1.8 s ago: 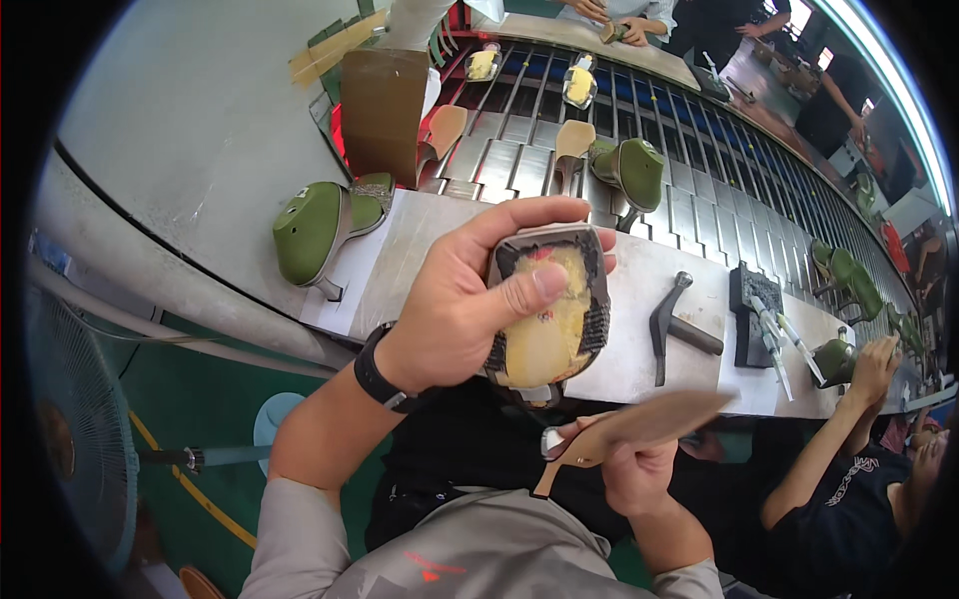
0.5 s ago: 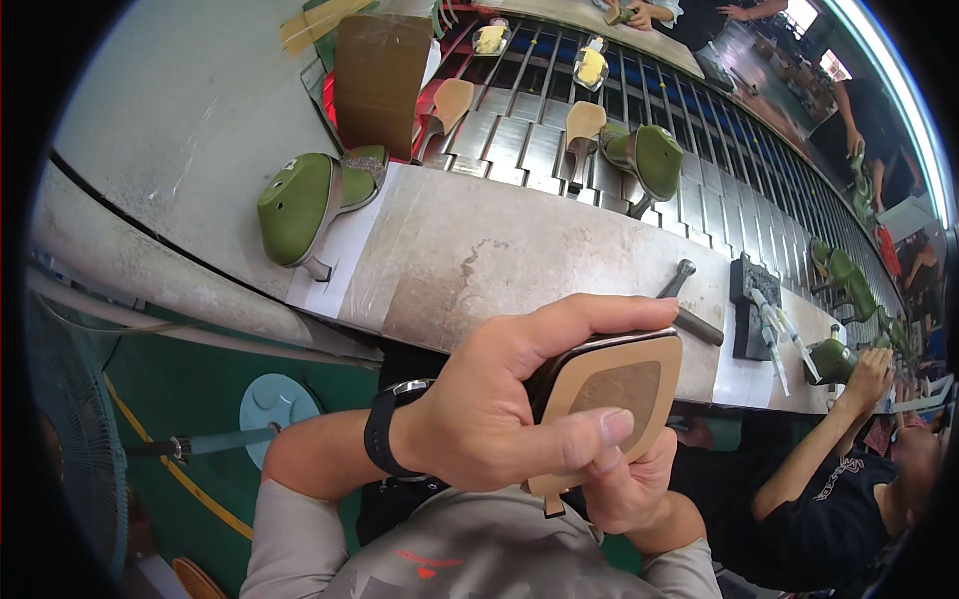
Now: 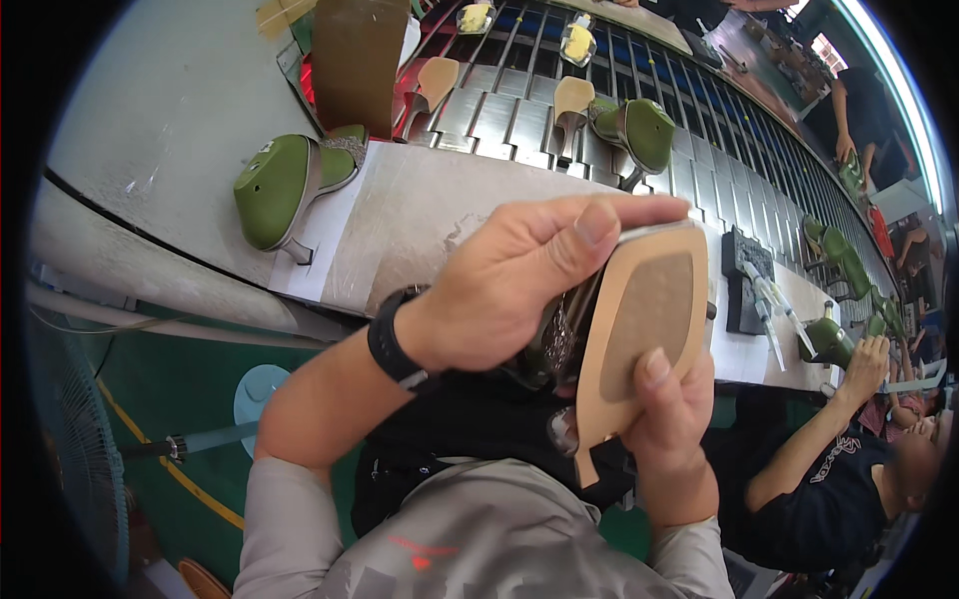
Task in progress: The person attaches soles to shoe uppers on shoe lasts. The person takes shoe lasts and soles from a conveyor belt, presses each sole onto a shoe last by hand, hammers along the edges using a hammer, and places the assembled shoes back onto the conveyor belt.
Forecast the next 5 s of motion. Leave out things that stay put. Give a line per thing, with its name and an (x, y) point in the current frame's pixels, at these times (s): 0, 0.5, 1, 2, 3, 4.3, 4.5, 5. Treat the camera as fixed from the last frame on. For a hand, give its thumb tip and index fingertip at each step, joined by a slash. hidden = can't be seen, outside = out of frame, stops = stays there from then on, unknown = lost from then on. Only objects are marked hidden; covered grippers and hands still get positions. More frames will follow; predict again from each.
green shoe last with metallic strapped upper: (566, 322) (606, 301) (517, 348) (526, 273) (531, 265) (503, 291) (503, 289) (514, 277)
tan sole with metallic high heel: (632, 337) (663, 310) (551, 417) (534, 339) (550, 320) (534, 316) stops
left hand: (611, 197)/(665, 205) (643, 277)/(679, 175) (508, 368)/(561, 292) (476, 337)/(470, 305) (517, 327)/(514, 313) (512, 165)/(560, 229) (510, 171)/(559, 230) (551, 189)/(558, 210)
right hand: (654, 342)/(613, 300) (685, 289)/(630, 293) (569, 425)/(589, 443) (549, 346)/(564, 334) (555, 333)/(583, 320) (538, 291)/(555, 261) (531, 292)/(548, 260) (544, 269)/(545, 236)

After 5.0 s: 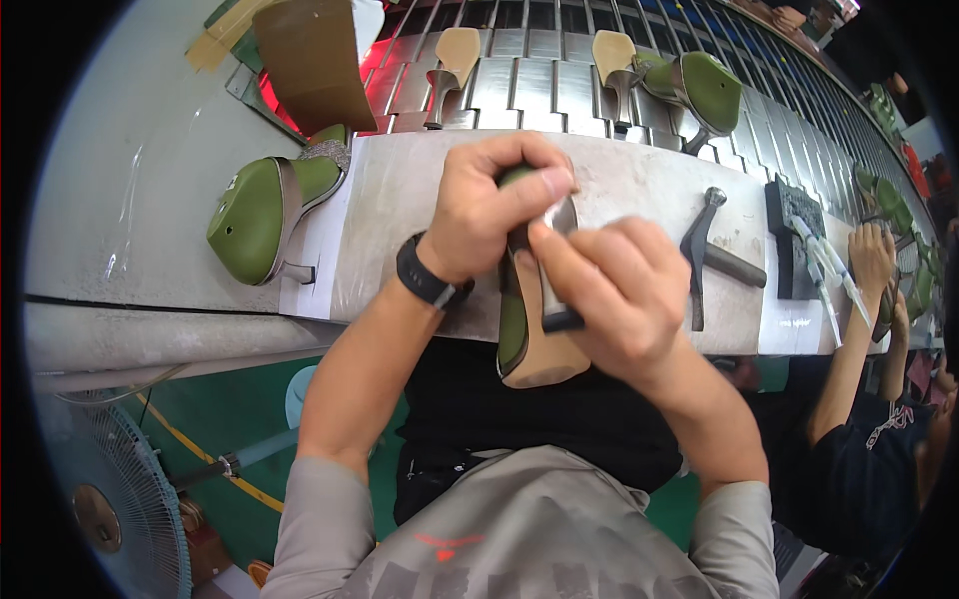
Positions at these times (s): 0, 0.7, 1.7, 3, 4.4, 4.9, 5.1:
green shoe last with metallic strapped upper: (517, 277) (556, 269) (566, 280) (577, 288) (554, 252) (585, 248) (586, 246)
tan sole with metallic high heel: (542, 314) (603, 284) (619, 279) (628, 269) (559, 312) (581, 298) (584, 297)
left hand: (547, 162)/(563, 184) (589, 116)/(615, 154) (637, 162)/(626, 169) (632, 135)/(624, 161) (552, 331)/(559, 265) (561, 326)/(586, 239) (565, 328)/(594, 249)
right hand: (553, 261)/(543, 227) (618, 182)/(647, 215) (583, 225)/(602, 218) (613, 290)/(622, 235) (577, 296)/(576, 237) (593, 298)/(599, 216) (593, 303)/(600, 222)

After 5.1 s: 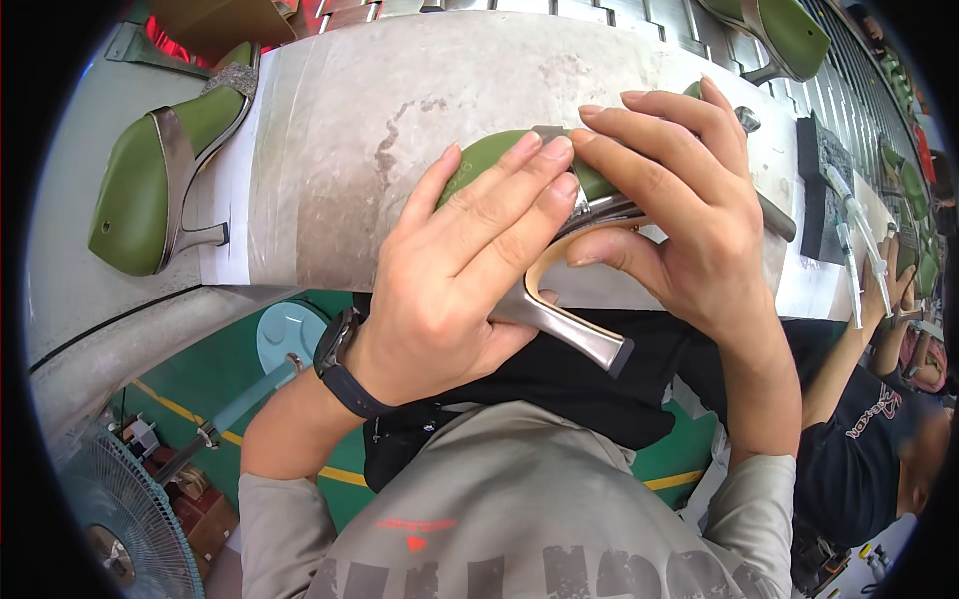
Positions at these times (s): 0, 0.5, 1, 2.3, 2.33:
green shoe last with metallic strapped upper: (566, 168) (590, 169) (608, 168) (640, 178) (644, 179)
tan sole with metallic high heel: (562, 244) (592, 238) (625, 216) (662, 227) (668, 225)
black cobbler's hammer: (767, 213) (767, 213) (767, 213) (808, 189) (813, 177)
left hand: (534, 280)/(579, 175) (574, 309)/(574, 179) (608, 218)/(576, 167) (624, 239)/(669, 80) (625, 240)/(673, 79)
right hand: (574, 252)/(588, 134) (614, 243)/(635, 125) (652, 212)/(662, 116) (784, 147)/(756, 133) (787, 136)/(761, 121)

